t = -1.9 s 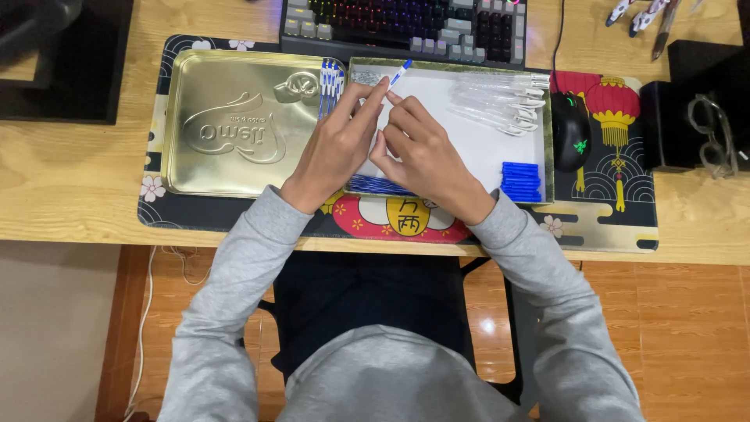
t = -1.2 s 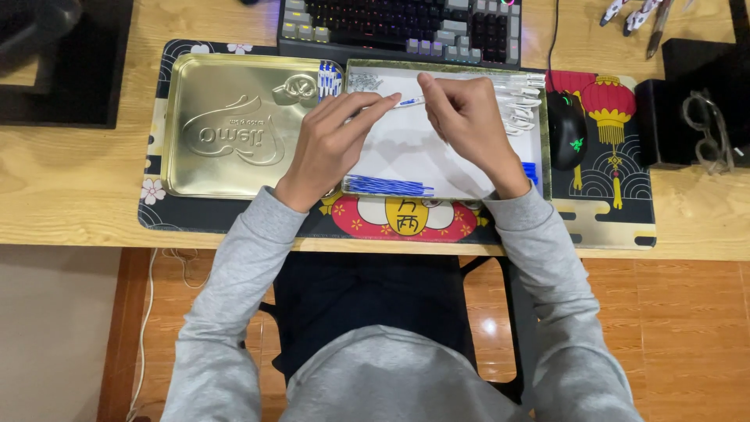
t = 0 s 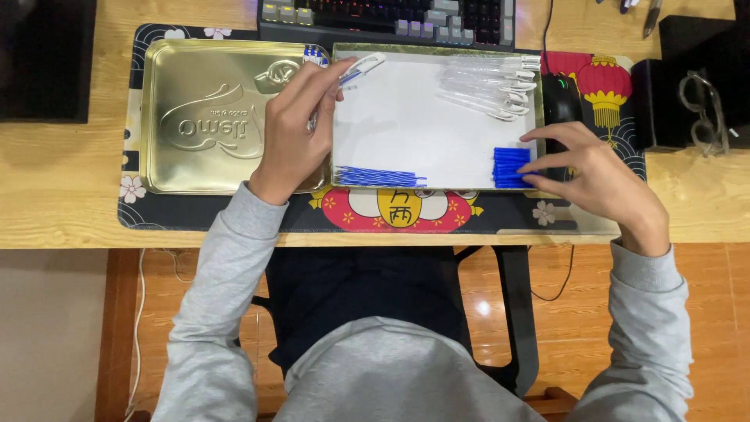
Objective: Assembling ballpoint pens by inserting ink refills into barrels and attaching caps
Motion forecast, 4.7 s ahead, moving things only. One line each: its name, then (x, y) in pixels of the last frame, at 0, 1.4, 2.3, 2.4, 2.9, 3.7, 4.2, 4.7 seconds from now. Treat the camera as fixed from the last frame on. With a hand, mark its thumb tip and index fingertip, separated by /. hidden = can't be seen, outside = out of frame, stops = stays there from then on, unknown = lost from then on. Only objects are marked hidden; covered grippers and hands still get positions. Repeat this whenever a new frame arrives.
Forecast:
clear pen barrel with white clip: (349, 75) (353, 91) (350, 92) (350, 91) (362, 110) (344, 68) stops
blue ink refill: hidden hidden hidden hidden hidden (430, 79) (385, 160) (377, 167)
left hand: (329, 87)/(352, 65) (336, 102)/(353, 87) (336, 102)/(352, 88) (337, 102)/(351, 88) (357, 113)/(370, 115) (328, 77)/(339, 59) stops
right hand: (530, 184)/(519, 172) (462, 56)/(470, 29) (466, 56)/(469, 31) (468, 54)/(471, 30) (388, 126)/(375, 110) (453, 96)/(447, 88) (395, 171)/(387, 160) (395, 160)/(387, 159)

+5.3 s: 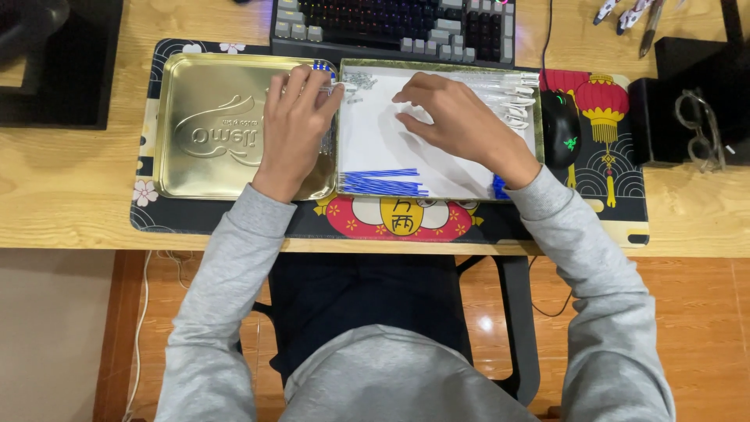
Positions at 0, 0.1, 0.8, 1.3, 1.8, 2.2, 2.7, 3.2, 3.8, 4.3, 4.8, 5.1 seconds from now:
clear pen barrel with white clip: (334, 86) (333, 86) (389, 122) (468, 66) (493, 77) hidden hidden hidden hidden hidden hidden hidden
clear pen barrel with white clip: hidden hidden hidden hidden hidden hidden hidden hidden hidden hidden (311, 106) (307, 85)
left hand: (324, 93)/(337, 85) (324, 92)/(338, 84) (381, 126)/(382, 115) (369, 111)/(368, 80) (359, 104)/(371, 81) (345, 99)/(358, 83) (387, 125)/(391, 112) (444, 143)/(461, 144) (481, 145)/(481, 140) (385, 65)/(395, 60) (309, 73)/(296, 75) (309, 80)/(298, 77)
right hand: (400, 116)/(396, 102) (401, 119)/(397, 104) (386, 132)/(387, 114) (493, 74)/(491, 58) (511, 84)/(512, 71) (474, 72)/(475, 47) (466, 71)/(468, 51) (474, 66)/(471, 53) stops

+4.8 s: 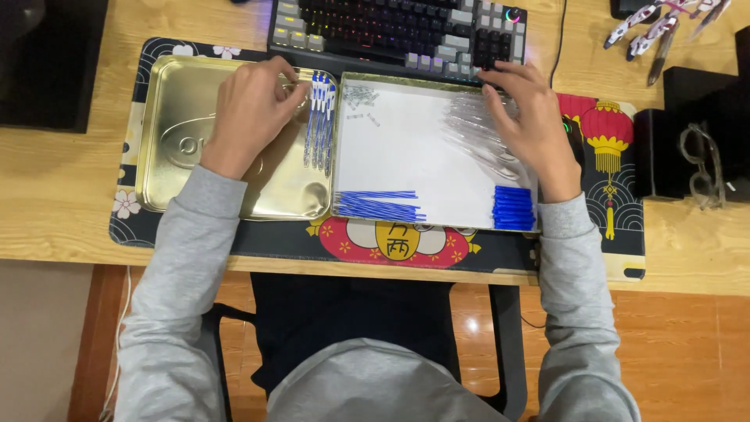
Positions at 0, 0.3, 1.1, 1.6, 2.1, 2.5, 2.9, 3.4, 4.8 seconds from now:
clear pen barrel with white clip: (309, 120) (306, 97) (295, 90) (299, 61) (367, 104) (383, 101) (382, 101) (379, 100) (360, 116)
blue pen cap: hidden (309, 74) (307, 66) (314, 38) (402, 87) (407, 79) (408, 76) (402, 76) (522, 135)
left hand: (309, 86)/(294, 86) (308, 91)/(297, 88) (300, 83)/(291, 86) (303, 55)/(312, 39) (372, 107)/(397, 86) (370, 117)/(400, 75) (372, 122)/(395, 67) (374, 119)/(391, 68) (351, 120)/(376, 105)
right hand: (487, 89)/(478, 75) (488, 88)/(479, 74) (495, 88)/(483, 73) (478, 88)/(464, 73) (368, 169)/(374, 171) (371, 166)/(384, 173) (370, 164)/(387, 181) (370, 159)/(388, 178) (517, 138)/(507, 131)

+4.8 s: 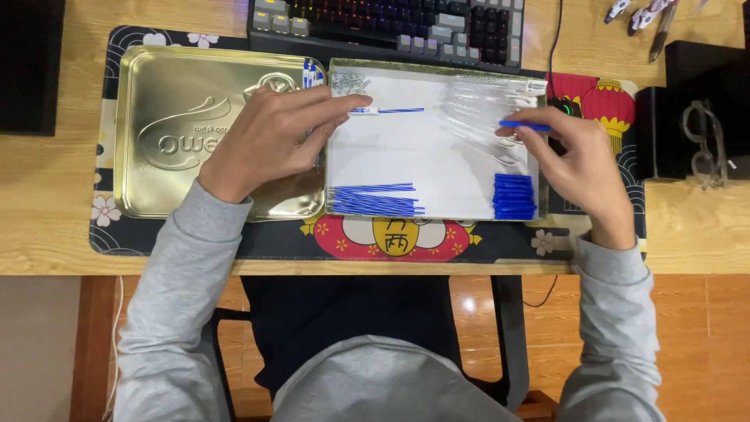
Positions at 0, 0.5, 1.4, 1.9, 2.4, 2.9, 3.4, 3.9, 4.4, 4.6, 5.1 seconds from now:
clear pen barrel with white clip: (349, 111) (360, 117) (354, 113) (356, 114) (355, 114) (355, 113) (347, 111) (346, 111) (345, 118) (343, 116) (333, 102)
blue pen cap: (523, 125) (518, 201) hidden hidden hidden hidden hidden hidden hidden hidden hidden
blue ink refill: (389, 110) (397, 117) (390, 111) (391, 112) (390, 113) (389, 112) (379, 116) (378, 117) (384, 135) (384, 131) (403, 163)
left hand: (340, 116)/(366, 99) (349, 122)/(380, 105) (344, 115)/(370, 107) (345, 116)/(373, 109) (344, 116)/(371, 111) (343, 117)/(370, 102) (337, 117)/(364, 102) (337, 116)/(360, 104) (337, 128)/(364, 123) (332, 124)/(359, 118) (331, 101)/(350, 87)
right hand: (518, 128)/(506, 121) (523, 216)/(514, 199) (503, 146)/(508, 144) (494, 144)/(494, 142) (490, 141)/(493, 137) (464, 104)/(475, 69) (467, 88)/(470, 58) (456, 99)/(457, 68) (411, 145)/(398, 134) (412, 145)/(397, 138) (427, 167)/(419, 158)

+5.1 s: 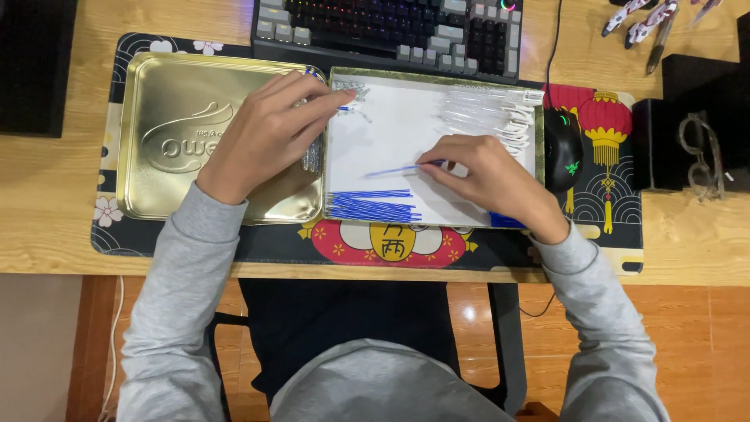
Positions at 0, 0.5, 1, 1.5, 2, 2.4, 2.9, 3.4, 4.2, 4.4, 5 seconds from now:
clear pen barrel with white clip: (333, 108) (332, 110) (313, 97) (316, 87) (380, 145) (484, 97) (494, 103) hidden hidden hidden hidden
blue ink refill: (401, 169) (367, 204) hidden hidden hidden hidden hidden hidden hidden hidden hidden
left hand: (331, 107)/(350, 94) (330, 111)/(349, 95) (300, 109)/(335, 96) (307, 98)/(324, 77) (347, 125)/(395, 108) (369, 146)/(380, 112) (382, 162)/(386, 140) (326, 124)/(361, 115) (301, 52)/(309, 44) (286, 58)/(280, 62) (298, 90)/(284, 94)
right hand: (424, 173)/(416, 164) (368, 215)/(360, 208) (377, 185)/(369, 174) (398, 148)/(399, 137) (380, 158)/(382, 142) (501, 105)/(503, 89) (521, 116)/(523, 101) (504, 98)/(504, 96) (474, 95)/(469, 65) stops

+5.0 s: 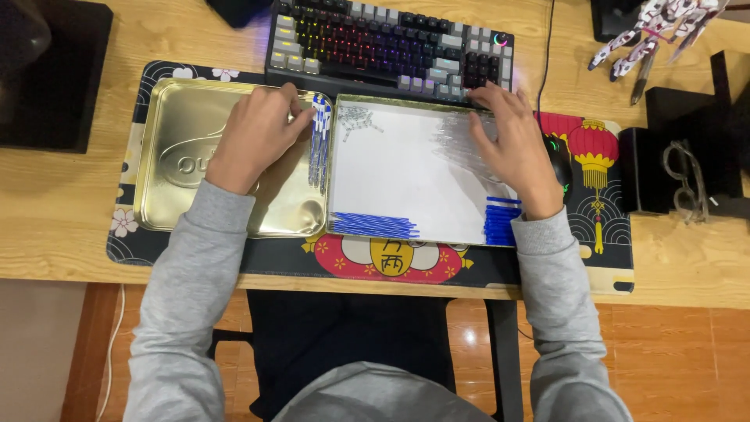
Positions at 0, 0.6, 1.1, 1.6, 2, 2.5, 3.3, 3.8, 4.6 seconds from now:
clear pen with blue cap: (314, 141) (311, 137) (305, 138) (306, 137) (304, 138) (293, 122) (319, 102) (377, 136) (367, 127)
left hand: (306, 114)/(292, 118) (309, 114)/(297, 113) (307, 111)/(291, 109) (313, 113)/(293, 108) (309, 114)/(293, 108) (305, 118)/(293, 111) (326, 91)/(337, 78) (380, 135)/(402, 116) (367, 132)/(388, 105)
right hand: (470, 118)/(468, 97) (463, 125)/(457, 102) (434, 133)/(429, 94) (434, 130)/(432, 93) (448, 120)/(447, 91) (440, 128)/(440, 96) (449, 127)/(440, 125) (372, 184)/(383, 190) (368, 184)/(379, 191)

